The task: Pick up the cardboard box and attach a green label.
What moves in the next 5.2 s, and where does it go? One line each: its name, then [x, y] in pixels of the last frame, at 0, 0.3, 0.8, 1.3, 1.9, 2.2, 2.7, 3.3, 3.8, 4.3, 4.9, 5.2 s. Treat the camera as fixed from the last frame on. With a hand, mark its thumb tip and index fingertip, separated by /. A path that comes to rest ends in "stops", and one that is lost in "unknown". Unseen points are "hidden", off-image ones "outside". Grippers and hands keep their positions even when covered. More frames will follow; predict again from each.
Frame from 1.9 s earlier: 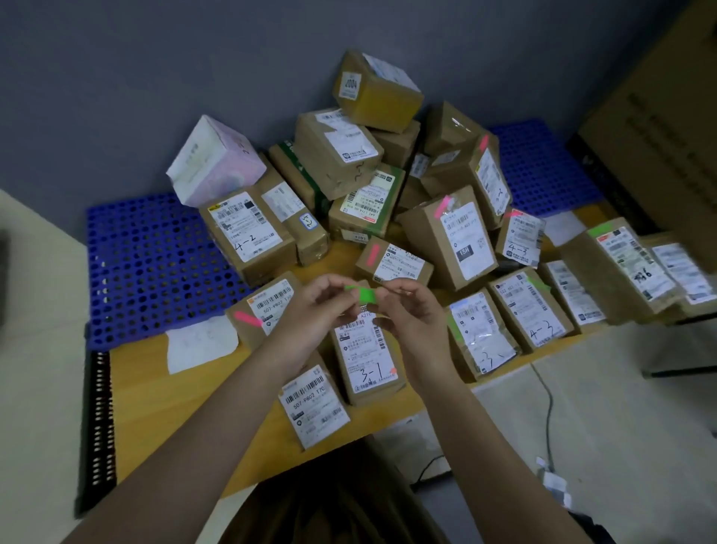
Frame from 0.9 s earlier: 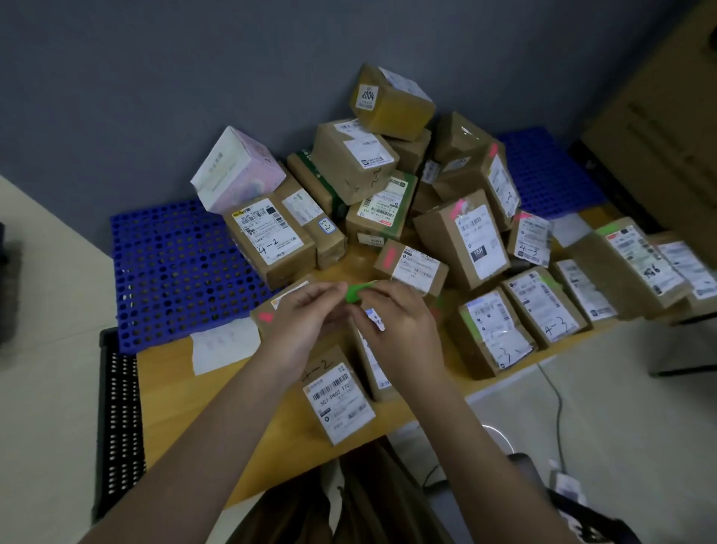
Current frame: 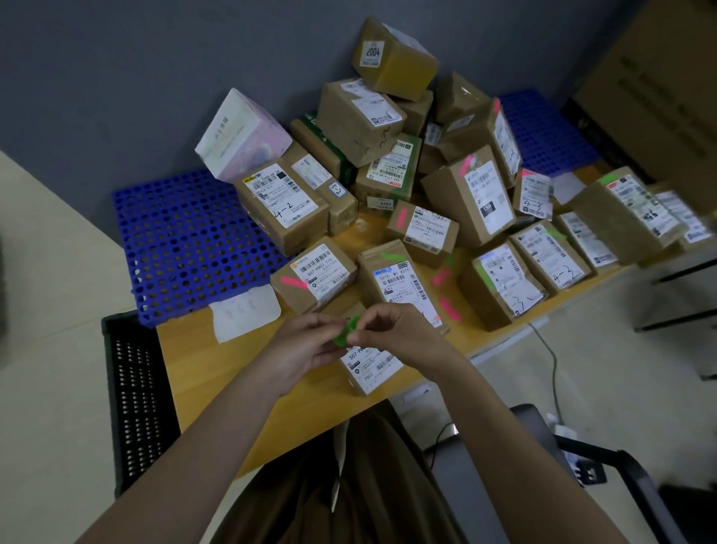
pad of green sticky tabs: [346, 332] [343, 330] [326, 323] [326, 315] [328, 310] [335, 307] [463, 290] [451, 316] hidden hidden hidden hidden
small cardboard box with 507 shipping label, marked 4-2: [370, 361] [370, 361] [370, 361] [370, 361] [370, 361] [370, 361] [370, 361] [370, 361] [358, 353] [347, 333] [352, 336] [352, 336]
green sticky label: hidden hidden [352, 321] [341, 317] hidden hidden hidden hidden [344, 320] [355, 296] stops
left hand: [346, 327]/[350, 325] [345, 326]/[347, 318] [325, 330]/[324, 317] [326, 324]/[323, 314] [331, 310]/[323, 305] [332, 314]/[328, 299] [410, 297]/[413, 281] [375, 293]/[384, 287] [352, 329]/[309, 322] [323, 301]/[325, 286] [279, 212]/[272, 218] [272, 224]/[258, 228]
right hand: [346, 341]/[353, 336] [347, 330]/[346, 329] [365, 318]/[361, 315] [346, 314]/[348, 310] [345, 316]/[359, 295] [363, 296]/[362, 298] [467, 285]/[467, 283] [457, 297]/[453, 298] [355, 321]/[357, 304] [362, 310]/[367, 290] [310, 220]/[317, 184] [317, 234]/[312, 207]

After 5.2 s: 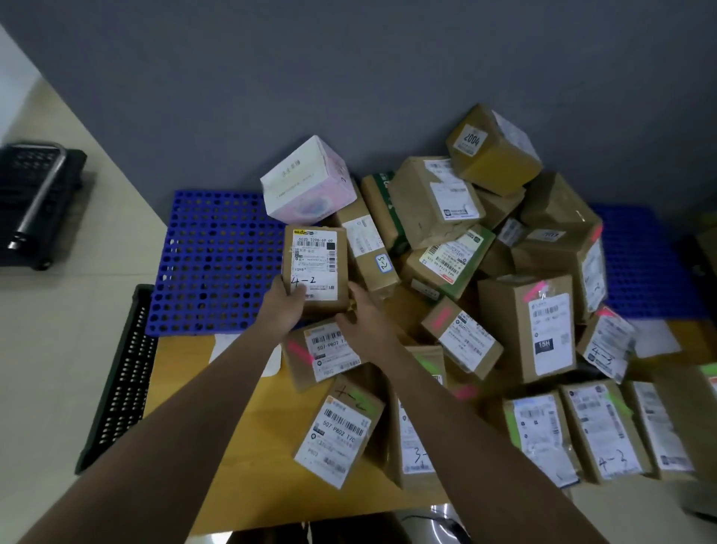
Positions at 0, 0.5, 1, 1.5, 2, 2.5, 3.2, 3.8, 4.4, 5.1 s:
pad of green sticky tabs: hidden [455, 453] [455, 453] [453, 444] hidden hidden [381, 283] [351, 279] [346, 263] [307, 231]
long cardboard box marked 3-1: [417, 418] [424, 417] [404, 432] [397, 435] [404, 429] stops
left hand: [301, 283]/[288, 279] [411, 344]/[405, 316] [426, 379]/[421, 353] [420, 381]/[419, 357] [420, 381]/[420, 357] [459, 364]/[457, 339] [378, 274]/[381, 279] [349, 273]/[357, 271] [344, 267]/[351, 258] [308, 239]/[304, 233]
right hand: [341, 312]/[348, 279] [437, 373]/[450, 347] [461, 417]/[453, 402] [446, 449]/[465, 430] [459, 438]/[458, 417] [491, 382]/[488, 373] [388, 300]/[384, 290] [353, 284]/[352, 282] [352, 273]/[347, 268] [348, 233]/[351, 232]

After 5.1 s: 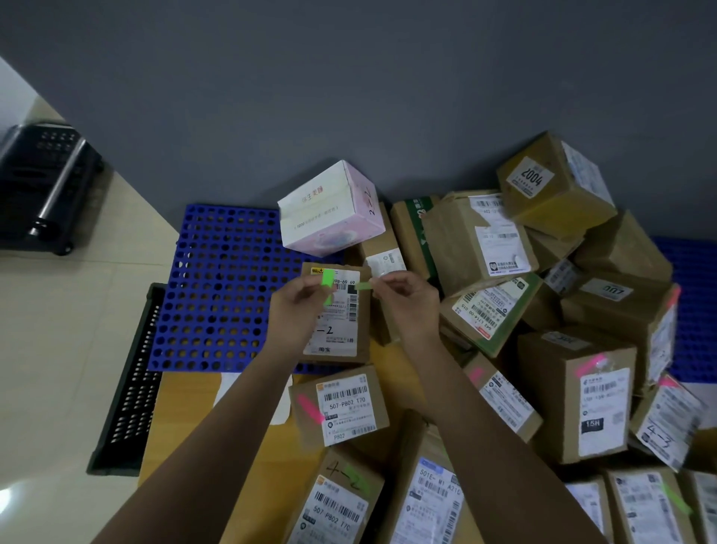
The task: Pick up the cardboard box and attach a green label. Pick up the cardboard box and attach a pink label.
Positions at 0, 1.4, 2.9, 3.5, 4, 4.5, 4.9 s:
pad of green sticky tabs: [327, 283] [339, 267] [478, 508] stops
cardboard box with yellow-logo label, marked 4-2: [335, 313] [335, 313] [339, 321] [333, 320] [209, 463] [212, 493] [228, 486]
small cardboard box with 507 shipping label and pink tab: [339, 408] [339, 408] [339, 408] [339, 408] [339, 408] [322, 446] [324, 448]
green sticky label: [362, 286] [351, 276] [358, 292] [354, 279] [239, 411] [241, 434] [230, 431]
left hand: [328, 286]/[324, 278] [339, 270]/[341, 267] [348, 318]/[346, 302] [325, 307]/[299, 301] [220, 414]/[192, 377] [248, 404]/[236, 382] [304, 277]/[280, 241]
right hand: [374, 280]/[377, 278] [383, 274]/[379, 268] [453, 382]/[448, 372] [372, 321]/[366, 324] [262, 423]/[269, 417] [316, 423]/[313, 388] [339, 286]/[346, 251]

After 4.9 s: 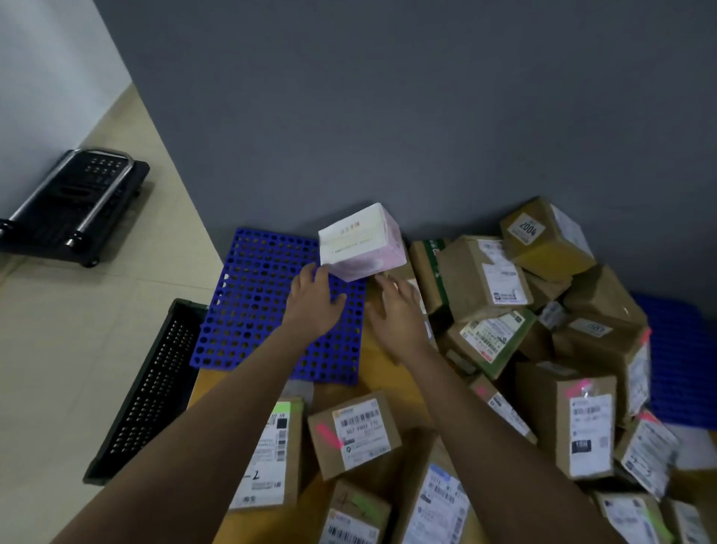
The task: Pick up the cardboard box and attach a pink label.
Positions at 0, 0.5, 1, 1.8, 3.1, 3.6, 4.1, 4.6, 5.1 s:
pink and white box: [362, 242] [362, 242] [391, 264] [470, 335] [424, 399] [434, 402] [420, 411] stops
pad of pink sticky tabs: [490, 479] [490, 479] [490, 479] [490, 479] [490, 479] [490, 479] [490, 479] [490, 479] [474, 468]
left hand: [342, 291]/[324, 261] [345, 287]/[340, 247] [400, 307]/[374, 237] [437, 320]/[428, 303] [420, 381]/[423, 357] [425, 397]/[428, 363] [421, 419]/[438, 392] [456, 468]/[467, 440] [451, 461]/[462, 442]
right hand: [371, 301]/[378, 274] [370, 240]/[399, 239] [430, 245]/[444, 258] [485, 357]/[482, 328] [451, 393]/[441, 388] [454, 406]/[456, 402] [508, 477]/[508, 463] [494, 525]/[490, 511] [485, 491]/[478, 481]

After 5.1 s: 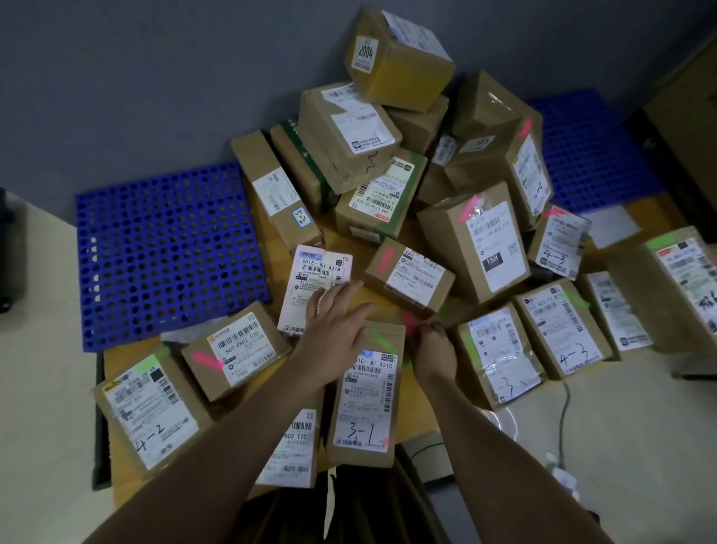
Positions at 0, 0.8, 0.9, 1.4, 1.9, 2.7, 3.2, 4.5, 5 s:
pad of pink sticky tabs: [410, 324] [421, 314] [422, 313] [376, 259] [327, 252] [296, 236] [288, 239] [280, 216] [285, 212]
left hand: [363, 324]/[372, 304] [368, 329]/[376, 313] [374, 320]/[382, 305] [385, 261]/[401, 265] [325, 237]/[346, 253] [293, 241]/[303, 237] [295, 246]/[301, 233] [294, 217]/[305, 225] [294, 221]/[303, 221]
right hand: [423, 339]/[418, 334] [426, 328]/[427, 326] [427, 325]/[429, 323] [395, 276]/[393, 267] [352, 258]/[350, 247] [317, 249]/[309, 246] [305, 247]/[296, 242] [305, 236]/[299, 223] [302, 238]/[302, 234]

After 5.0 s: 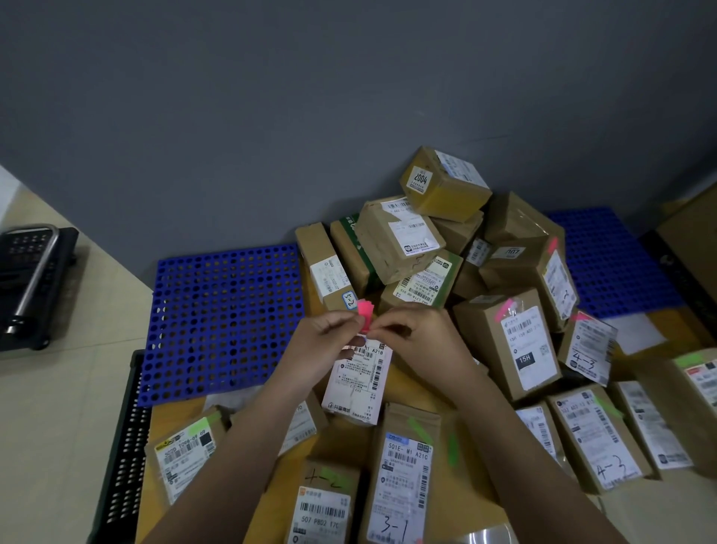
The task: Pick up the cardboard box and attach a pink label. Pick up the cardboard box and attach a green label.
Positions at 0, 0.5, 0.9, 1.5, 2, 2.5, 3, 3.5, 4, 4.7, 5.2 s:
pad of pink sticky tabs: [365, 314] [367, 317] [372, 340] [369, 345] [342, 339] [325, 355] [342, 390] [340, 400] [356, 385] [465, 478] [467, 470]
pink sticky label: hidden hidden hidden hidden [386, 336] [353, 376] [352, 388] [351, 399] [357, 404] stops
left hand: [363, 317]/[372, 318] [367, 322]/[376, 322] [369, 339]/[380, 343] [366, 355]/[369, 361] [340, 346]/[341, 353] [323, 363]/[324, 370] [336, 394]/[335, 394] [335, 400]/[332, 400] [354, 384]/[355, 394] [429, 416]/[435, 406] [409, 375]/[409, 361]
right hand: [368, 332]/[368, 327] [365, 336]/[364, 328] [377, 349]/[374, 344] [379, 343]/[373, 342] [394, 341]/[393, 337] [362, 379]/[359, 376] [348, 395]/[354, 396] [353, 397]/[374, 386] [381, 386]/[374, 383] [473, 465]/[464, 462] [451, 389]/[467, 341]

